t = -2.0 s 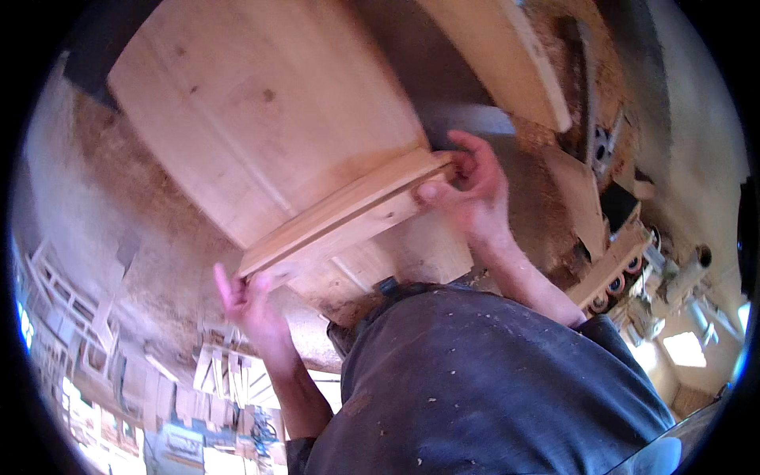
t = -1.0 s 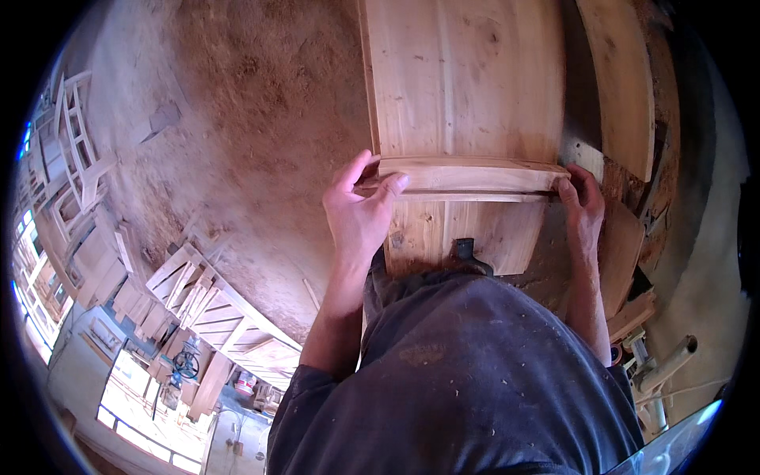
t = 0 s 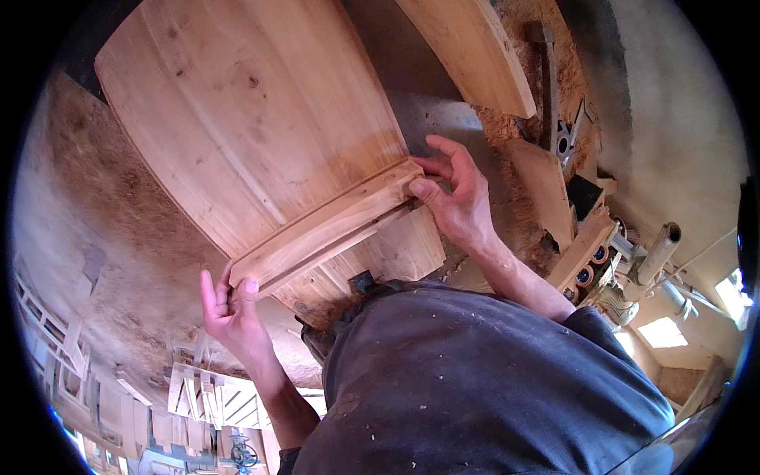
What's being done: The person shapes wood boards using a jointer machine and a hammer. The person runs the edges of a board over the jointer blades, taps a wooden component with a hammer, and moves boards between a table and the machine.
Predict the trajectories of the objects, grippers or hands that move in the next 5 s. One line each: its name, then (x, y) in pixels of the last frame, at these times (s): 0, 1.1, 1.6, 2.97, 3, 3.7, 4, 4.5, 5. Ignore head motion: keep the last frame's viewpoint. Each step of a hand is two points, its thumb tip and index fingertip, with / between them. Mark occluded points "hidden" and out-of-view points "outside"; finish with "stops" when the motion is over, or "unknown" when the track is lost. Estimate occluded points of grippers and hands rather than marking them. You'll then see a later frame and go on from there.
short grooved wooden rail: (327, 230) (322, 304) (339, 390) (342, 444) (343, 444) (356, 453) (343, 451) (296, 417) (314, 422)
pale knotty wooden panel: (267, 142) (267, 142) (278, 186) (231, 446) (236, 450) (299, 414) stops
left hand: (250, 278)/(206, 270) (249, 242)/(213, 229) (314, 313)/(308, 283) (337, 408)/(336, 407) (339, 407)/(338, 406) (376, 419)/(372, 415) (351, 419)/(348, 416) (308, 393)/(306, 392) (326, 393)/(324, 389)
right hand: (411, 185)/(432, 141) (407, 147)/(416, 115) (400, 266)/(386, 264) (232, 454)/(207, 433) (236, 458)/(212, 438) (298, 391)/(298, 390) (292, 382)/(291, 379) (304, 318)/(307, 315) (416, 343)/(415, 338)

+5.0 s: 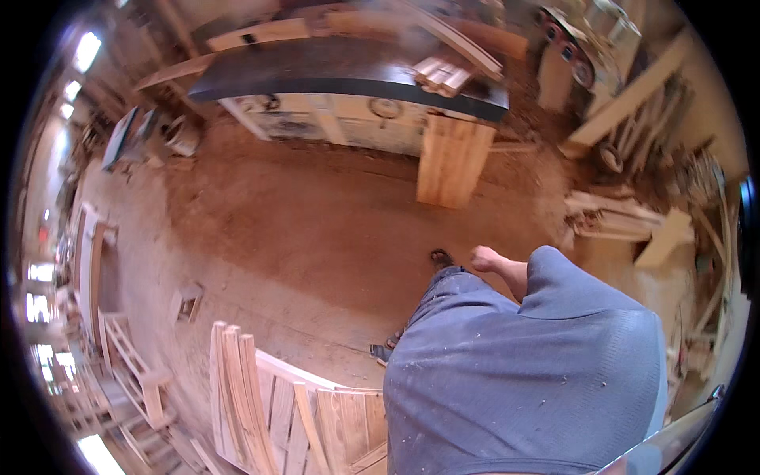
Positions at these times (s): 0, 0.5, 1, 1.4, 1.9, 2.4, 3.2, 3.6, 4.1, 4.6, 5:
striped glued wooden panel: (452, 160) (452, 160) (423, 140) (389, 165) (241, 165) (177, 114) (195, 79) (208, 89) (210, 91) (214, 88) (227, 65)
left hand: (394, 412)/(394, 410) (406, 424)/(404, 423) (409, 435)/(405, 435) (385, 363)/(371, 366) (283, 250)/(301, 237) (186, 185)/(184, 187) (182, 139)/(187, 142) (215, 158)/(222, 159) (205, 160)/(208, 155) (191, 157)/(197, 160) (224, 127)/(228, 132)
right hand: (474, 265)/(473, 264) (453, 182)/(452, 179) (446, 154)/(445, 140) (425, 201)/(423, 200) (313, 156)/(301, 160) (247, 148)/(235, 126) (260, 94)/(247, 88) (301, 132)/(296, 124) (297, 152)/(292, 140) (264, 113)/(257, 104) (294, 114)/(290, 99)

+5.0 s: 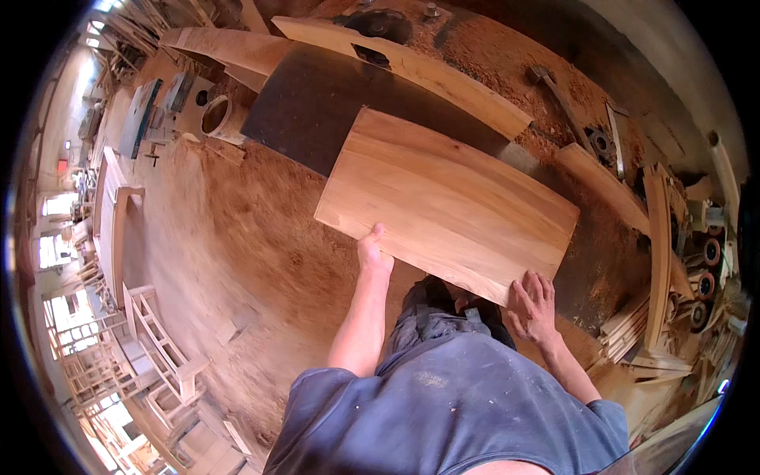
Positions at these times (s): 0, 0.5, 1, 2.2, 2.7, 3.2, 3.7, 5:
striped glued wooden panel: (449, 202) (461, 199) (467, 187) (454, 177) (440, 165) (424, 155) (395, 135) (337, 110)
left hand: (378, 223)/(378, 216) (389, 162)/(352, 140) (405, 138)/(376, 119) (396, 138)/(368, 106) (385, 129)/(357, 100) (364, 122)/(336, 89) (342, 107)/(319, 82) (285, 85)/(272, 66)
right hand: (514, 314)/(518, 284) (525, 287)/(532, 263) (526, 282)/(537, 258) (517, 251)/(525, 227) (507, 240)/(519, 212) (486, 227)/(501, 198) (457, 203)/(474, 174) (375, 152)/(392, 120)

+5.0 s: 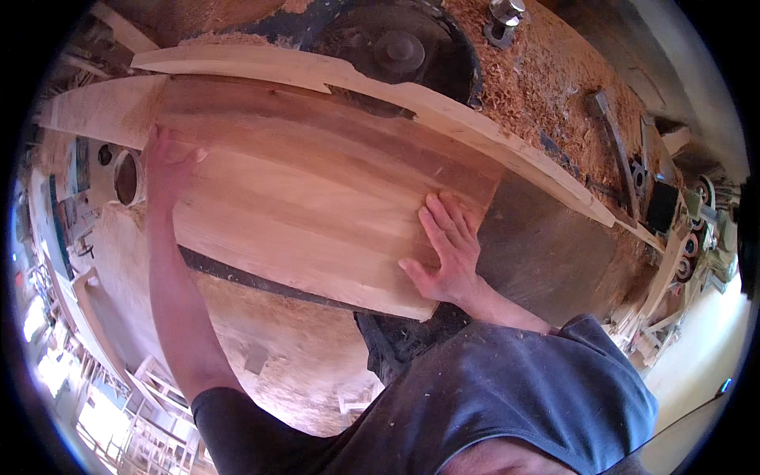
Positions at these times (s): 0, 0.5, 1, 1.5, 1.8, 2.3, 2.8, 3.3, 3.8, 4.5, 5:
striped glued wooden panel: (315, 190) (270, 184) (232, 170) (217, 165) (255, 248) (338, 451) (586, 427) (547, 327) (629, 336) (592, 359) (524, 325)
left hand: (200, 151)/(168, 127) (151, 200)/(157, 200) (131, 198)/(141, 197) (124, 202)/(135, 198) (164, 293)/(172, 284) outside (498, 395)/(533, 423) (390, 344)/(368, 309) (563, 333)/(593, 328) (566, 391)/(583, 390) (466, 361)/(494, 342)
right hand: (409, 261)/(424, 210) (351, 245)/(363, 190) (292, 230)/(296, 173) (264, 232)/(267, 178) (356, 321)/(367, 283) (481, 360)/(497, 338) (603, 456)/(619, 434) (553, 421)/(569, 392) (630, 374)/(626, 378) (601, 400)/(607, 389) (566, 346)/(569, 331)

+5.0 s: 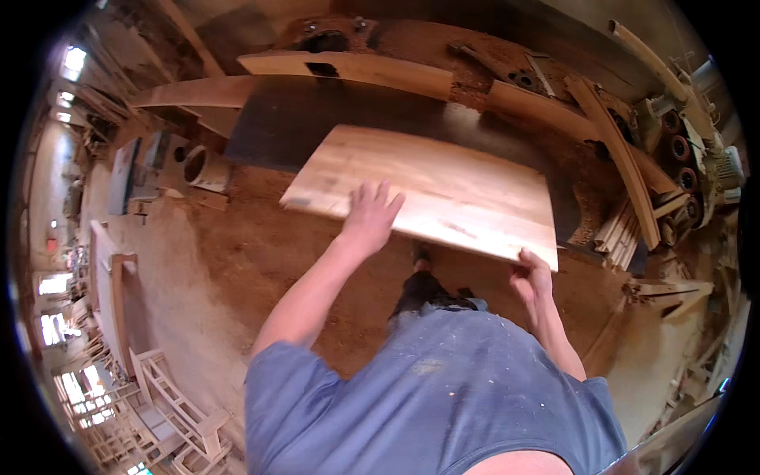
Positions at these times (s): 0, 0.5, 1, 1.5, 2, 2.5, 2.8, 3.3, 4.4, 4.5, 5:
striped glued wooden panel: (433, 190) (437, 157) (485, 167) (452, 182) (436, 189) (436, 172) (438, 170) (444, 176) (441, 171) (441, 172) (438, 155)
left hand: (380, 221)/(399, 195) (354, 169)/(378, 159) (356, 168)/(391, 155) (409, 123)/(412, 106) (341, 206)/(330, 213) (365, 147)/(337, 137) (374, 139)/(349, 129) (367, 117)/(345, 127) (382, 142)/(355, 140) (383, 141)/(355, 139) (384, 128)/(354, 119)
right hand: (523, 253)/(526, 243) (584, 192)/(573, 160) (583, 204)/(582, 194) (554, 177)/(568, 164) (523, 223)/(527, 193) (519, 220)/(523, 189) (520, 219)/(524, 190) (529, 225)/(531, 198) (524, 216)/(528, 191) (525, 215)/(528, 191) (517, 195)/(520, 171)

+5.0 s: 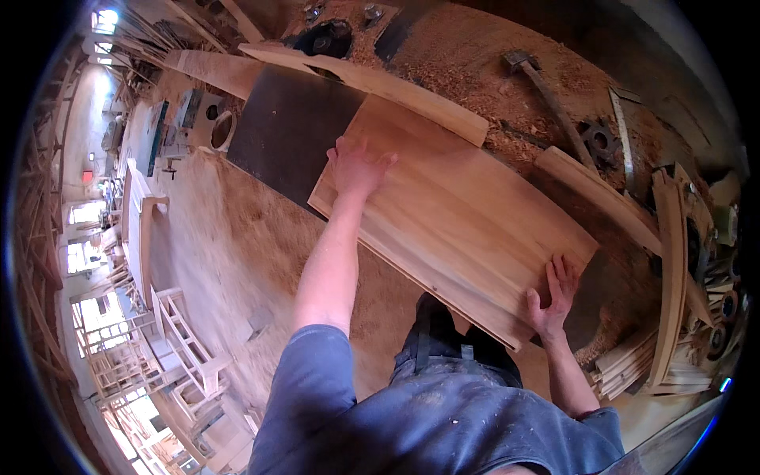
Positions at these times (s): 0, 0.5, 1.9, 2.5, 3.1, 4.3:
striped glued wooden panel: (451, 216) (445, 213) (411, 191) (450, 259) (439, 212) (396, 181)
left hand: (394, 160)/(360, 140) (385, 157)/(353, 140) (354, 139)/(330, 126) (393, 213)/(365, 190) (381, 154)/(351, 137) (339, 135)/(315, 122)
right hand: (533, 291)/(548, 263) (523, 290)/(533, 266) (494, 266)/(504, 242) (524, 338)/(540, 313) (521, 285)/(535, 261) (475, 254)/(489, 226)

